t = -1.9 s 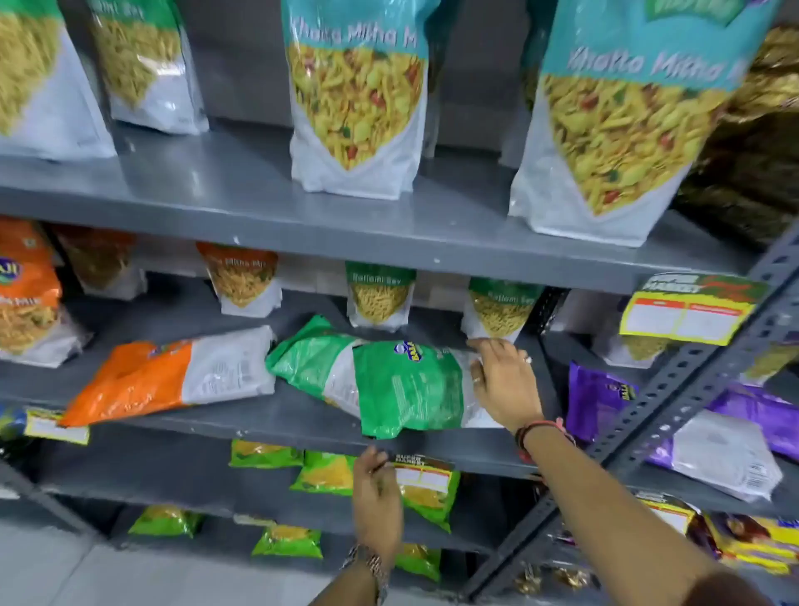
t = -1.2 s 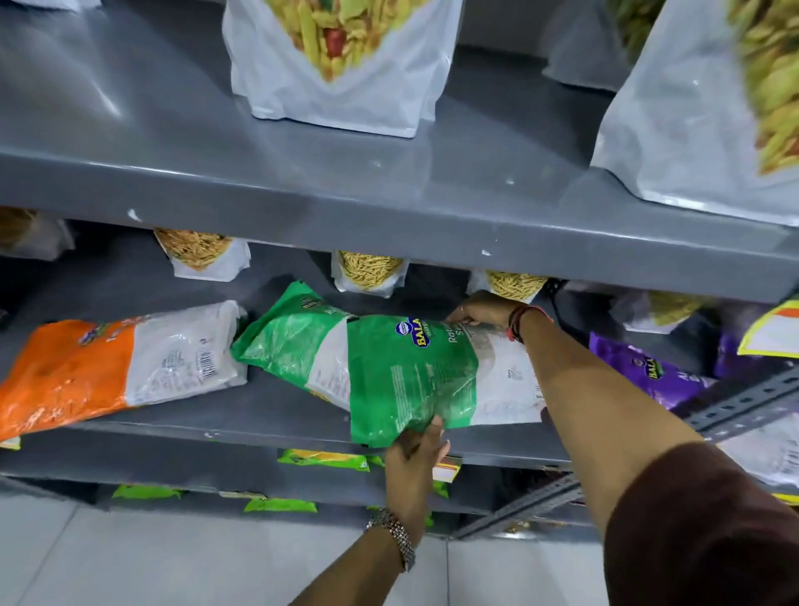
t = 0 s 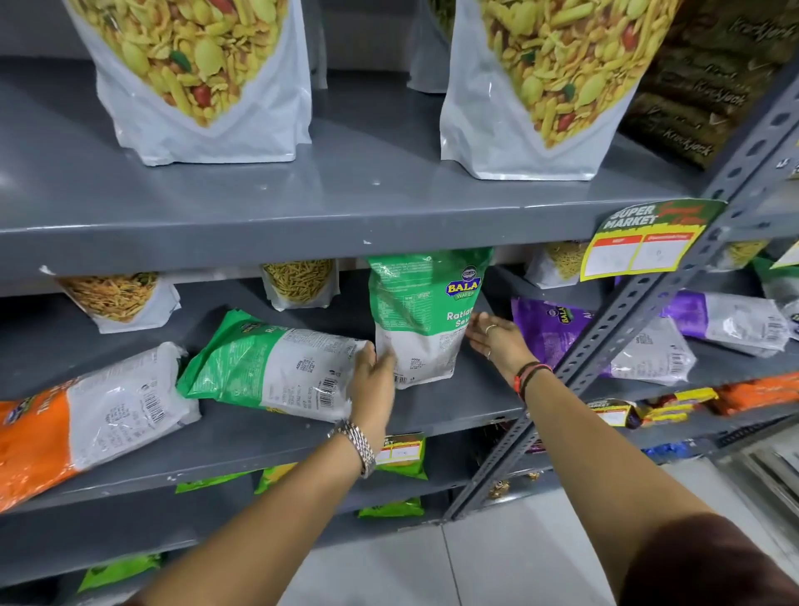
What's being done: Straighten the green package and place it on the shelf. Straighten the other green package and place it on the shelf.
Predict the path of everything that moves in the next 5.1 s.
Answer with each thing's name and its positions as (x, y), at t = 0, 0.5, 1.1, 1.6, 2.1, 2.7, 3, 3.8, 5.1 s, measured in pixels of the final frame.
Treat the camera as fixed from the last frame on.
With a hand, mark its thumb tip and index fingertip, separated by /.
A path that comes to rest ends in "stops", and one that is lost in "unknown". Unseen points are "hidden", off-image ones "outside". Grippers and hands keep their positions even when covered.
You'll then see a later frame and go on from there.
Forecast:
green Balaji Ratlami Sev package: (422, 315) (453, 321) (455, 317) (458, 308) (464, 296) stops
green Balaji Ratlami Sev package: (275, 369) (275, 369) (275, 369) (275, 369) (275, 369) (275, 369) (290, 368) (288, 327) (298, 327)
left hand: (392, 351)/(379, 342) (411, 327)/(413, 334) (450, 378)/(444, 369) (421, 338)/(420, 337) (404, 327)/(414, 333) (268, 430)/(281, 427) (249, 392)/(270, 399) (225, 333)/(231, 327) (270, 374)/(280, 369)
right hand: (478, 318)/(461, 320) (476, 358)/(468, 370) (472, 308)/(456, 306) (510, 303)/(474, 311) (500, 323)/(485, 325) (341, 332)/(343, 340) (320, 329)/(325, 337) (351, 339)/(334, 337) (359, 286)/(318, 301)

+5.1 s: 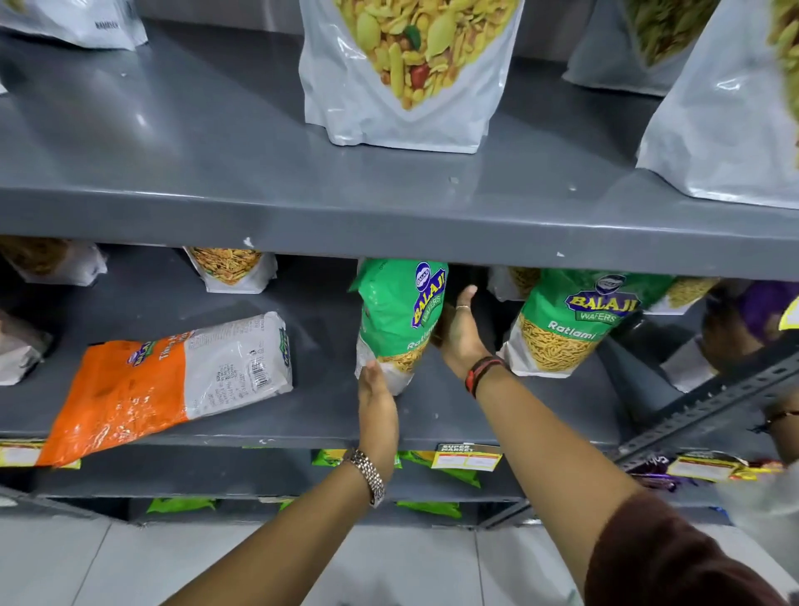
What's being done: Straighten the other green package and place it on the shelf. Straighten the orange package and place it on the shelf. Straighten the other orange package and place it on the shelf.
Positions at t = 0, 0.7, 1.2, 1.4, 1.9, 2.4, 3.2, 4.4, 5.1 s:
green Balaji Ratlami Sev package: (399, 319) (417, 306) stops
orange Balaji Tikha Mitha Mix package: (175, 381) (175, 381) (211, 375) (207, 373) (203, 334) (221, 305) (232, 321) (236, 304) (226, 305)
orange Balaji Tikha Mitha Mix package: (17, 344) (17, 344) (17, 344) (17, 344) (17, 344) (17, 344) (17, 344) (17, 344) outside
left hand: (371, 362)/(375, 357) (323, 386)/(336, 380) (163, 405)/(202, 412) (147, 395)/(196, 415) (97, 337)/(122, 342) (125, 320)/(137, 321) (182, 328)/(216, 346) (163, 348)/(179, 343) outside
right hand: (466, 286)/(417, 294) (403, 378)/(392, 373) (193, 310)/(206, 320) (214, 320)/(215, 332) (268, 338)/(241, 331) (273, 321)/(254, 320) (238, 375)/(211, 378) (272, 367)/(287, 354) outside/(60, 335)

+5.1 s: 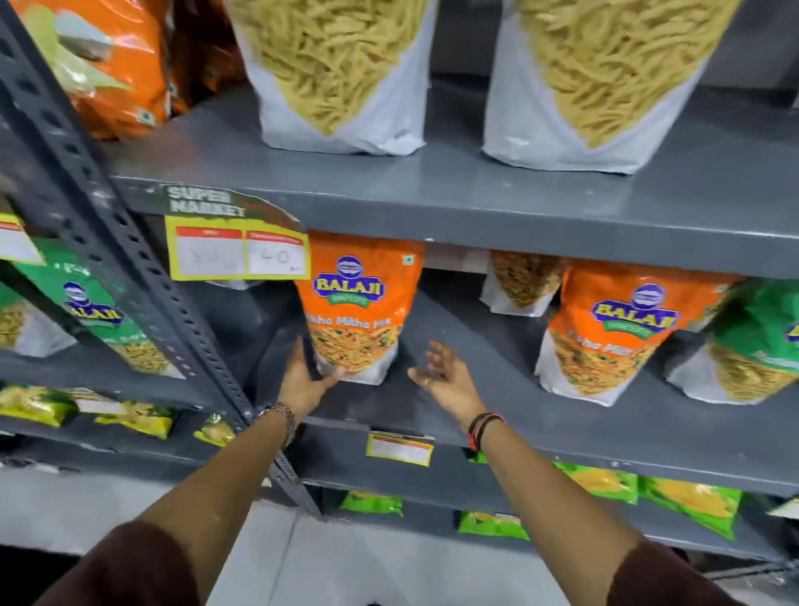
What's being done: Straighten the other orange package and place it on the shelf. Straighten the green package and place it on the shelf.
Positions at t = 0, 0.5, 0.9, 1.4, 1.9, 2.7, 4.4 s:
orange Balaji Tikha Mitha Mix package: (614, 331) (614, 331) (614, 331) (614, 331) (614, 331) (552, 323) (550, 323)
left hand: (345, 372)/(311, 338) (337, 366)/(318, 335) (336, 366)/(306, 344) (469, 396)/(463, 375) (573, 395)/(550, 353) (508, 380)/(497, 342) (700, 411)/(677, 370)
right hand: (410, 371)/(429, 346) (366, 353)/(390, 328) (388, 358)/(414, 343) (584, 417)/(603, 410) (616, 392)/(628, 366) (560, 377)/(574, 362) (772, 394)/(761, 376)

